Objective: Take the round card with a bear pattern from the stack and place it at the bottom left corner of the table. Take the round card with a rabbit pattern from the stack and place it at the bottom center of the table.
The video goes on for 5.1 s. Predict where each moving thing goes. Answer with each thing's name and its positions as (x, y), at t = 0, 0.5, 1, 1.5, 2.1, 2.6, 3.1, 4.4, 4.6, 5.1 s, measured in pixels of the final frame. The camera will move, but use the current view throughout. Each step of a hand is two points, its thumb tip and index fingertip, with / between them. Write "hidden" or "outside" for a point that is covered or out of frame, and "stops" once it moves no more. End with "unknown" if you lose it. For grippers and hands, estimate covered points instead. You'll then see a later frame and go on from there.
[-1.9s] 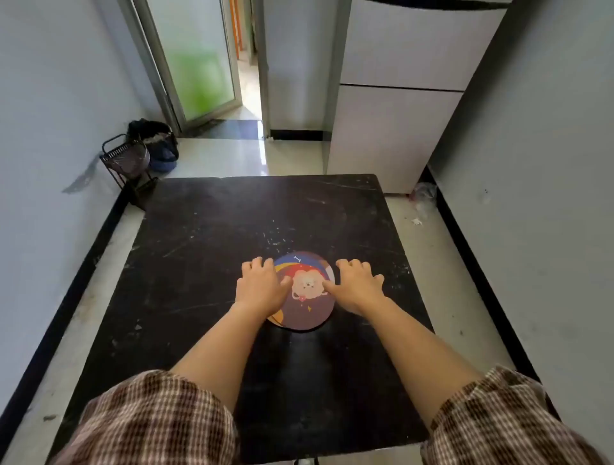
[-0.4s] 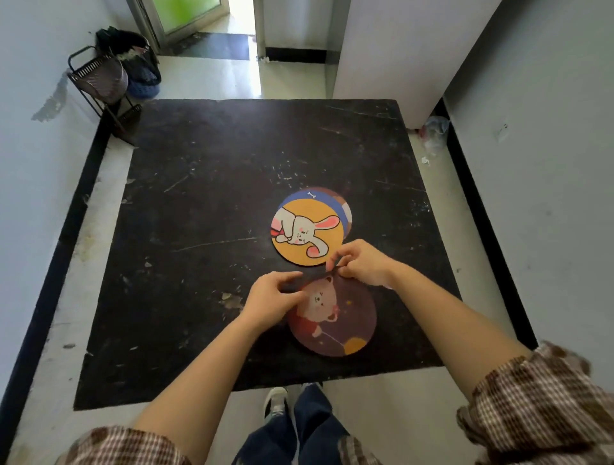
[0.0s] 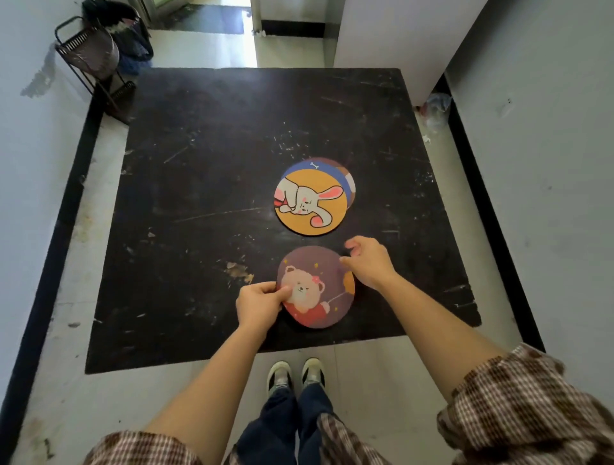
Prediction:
purple round card with pink bear: (316, 287) (311, 297) (307, 304) stops
left hand: (291, 288)/(285, 282) (284, 313)/(273, 305) (282, 325)/(266, 314) (282, 325)/(264, 312) (313, 285)/(304, 272) (406, 268)/(392, 256) (452, 236)/(434, 228) (348, 184)/(327, 202) (334, 197)/(316, 217) (315, 222)/(303, 230)
right hand: (340, 259)/(344, 247) (344, 282)/(347, 288) (340, 298)/(341, 287) (340, 297)/(341, 285) (358, 286)/(363, 275) (447, 274)/(446, 262) (484, 235)/(475, 220) (355, 158)/(336, 152) (340, 169)/(318, 161) (331, 171)/(325, 173)

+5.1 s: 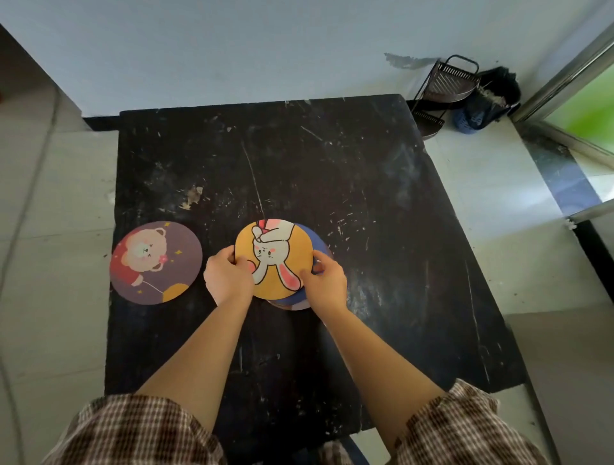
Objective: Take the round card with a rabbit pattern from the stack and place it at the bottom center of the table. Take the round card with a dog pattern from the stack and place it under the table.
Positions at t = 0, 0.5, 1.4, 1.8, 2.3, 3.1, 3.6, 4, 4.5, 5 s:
yellow round rabbit card: (274, 259) (301, 282) (348, 370) (349, 376) (348, 375) stops
left hand: (238, 257)/(234, 248) (267, 308)/(268, 301) (314, 383)/(304, 376) (311, 399)/(304, 389) (309, 398)/(299, 390) (304, 396)/(294, 385) (333, 385)/(315, 361) (426, 332)/(405, 311) (499, 296)/(472, 282) (452, 247)/(425, 241)
right hand: (303, 270)/(302, 263) (349, 283)/(338, 276) (386, 358)/(389, 342) (392, 373)/(390, 355) (391, 373)/(389, 358) (387, 384)/(384, 365) (396, 392)/(399, 364) (463, 341)/(466, 314) (530, 290)/(520, 266) (478, 232)/(464, 216)

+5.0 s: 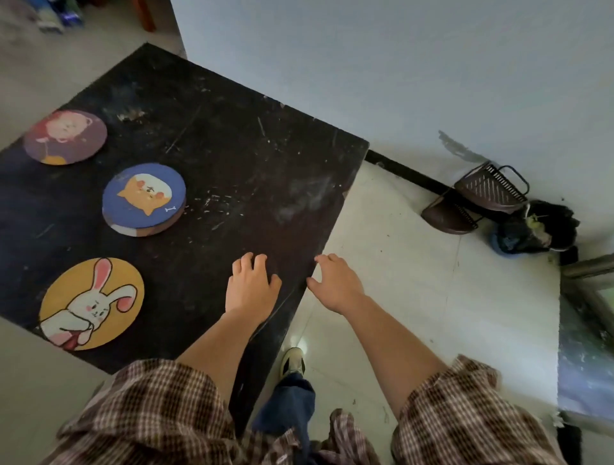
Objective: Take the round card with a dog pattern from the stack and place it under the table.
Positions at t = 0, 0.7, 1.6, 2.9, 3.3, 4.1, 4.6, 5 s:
blue round dog card: (144, 196) (144, 196) (144, 196) (266, 204) (290, 220) (294, 228) stops
left hand: (275, 271)/(262, 253) (243, 230)/(218, 223) (177, 211)/(143, 220) (262, 226)/(236, 230) (285, 243)/(254, 251) (291, 253)/(275, 260) (289, 255)/(274, 263) (289, 257)/(275, 265)
right hand: (307, 274)/(315, 257) (264, 212)/(258, 195) (187, 182)/(185, 171) (283, 183)/(278, 182) (312, 200)/(313, 199) (314, 205)/(316, 208) (312, 207)/(317, 209) (311, 209)/(316, 210)

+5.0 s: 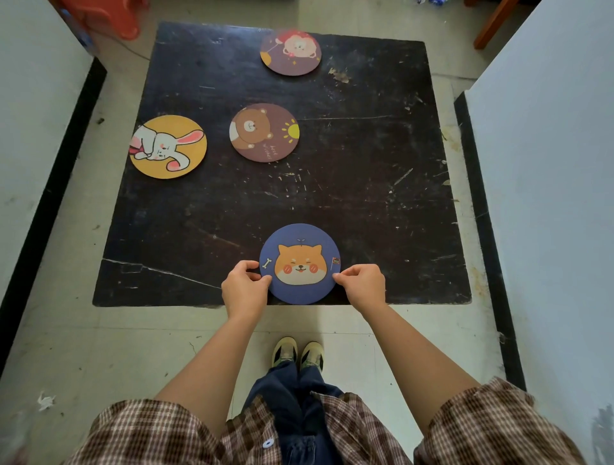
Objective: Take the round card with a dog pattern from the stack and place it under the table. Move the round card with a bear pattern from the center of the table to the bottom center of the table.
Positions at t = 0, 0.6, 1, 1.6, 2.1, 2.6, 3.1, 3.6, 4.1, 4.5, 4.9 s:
round card with brown bear and sun: (264, 132) (264, 132) (264, 132) (264, 132) (264, 132) (264, 132) (264, 132) (264, 132) (276, 129) (328, 125) (390, 135)
left hand: (269, 274)/(256, 264) (289, 263)/(275, 251) (356, 254)/(345, 242) (447, 251)/(428, 244) (414, 206)/(394, 204) (387, 176)/(365, 185) (351, 147)/(333, 160) (272, 149)/(252, 157) (281, 143)/(283, 142) (349, 125)/(350, 130) (400, 151)/(396, 160)
right hand: (334, 272)/(336, 278) (340, 272)/(344, 276) (395, 257)/(401, 256) (476, 247)/(473, 235) (439, 193)/(431, 179) (399, 154)/(383, 140) (355, 127)/(335, 116) (292, 118)/(281, 107) (293, 111)/(294, 112) (339, 109)/(334, 110) (380, 107)/(372, 116)

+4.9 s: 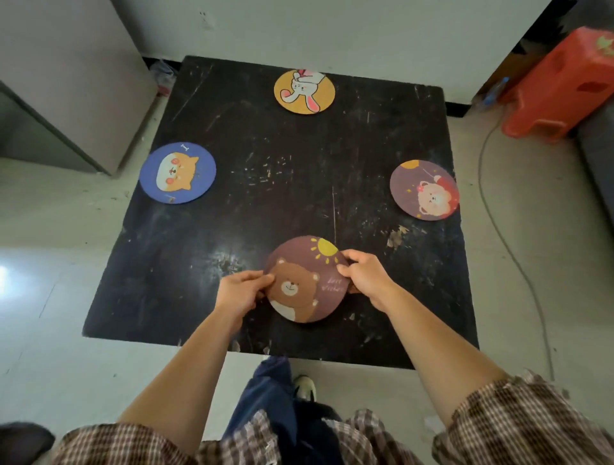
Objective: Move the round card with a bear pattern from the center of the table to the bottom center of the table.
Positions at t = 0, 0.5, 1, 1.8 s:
round card with brown bear and sun: (306, 279) (293, 305) (290, 310) (290, 313)
left hand: (273, 275)/(268, 276) (258, 320)/(252, 321) (256, 328)/(249, 327) (250, 325)/(240, 316)
right hand: (340, 266)/(330, 258) (323, 295)/(330, 281) (328, 305)/(331, 288) (326, 306)/(334, 291)

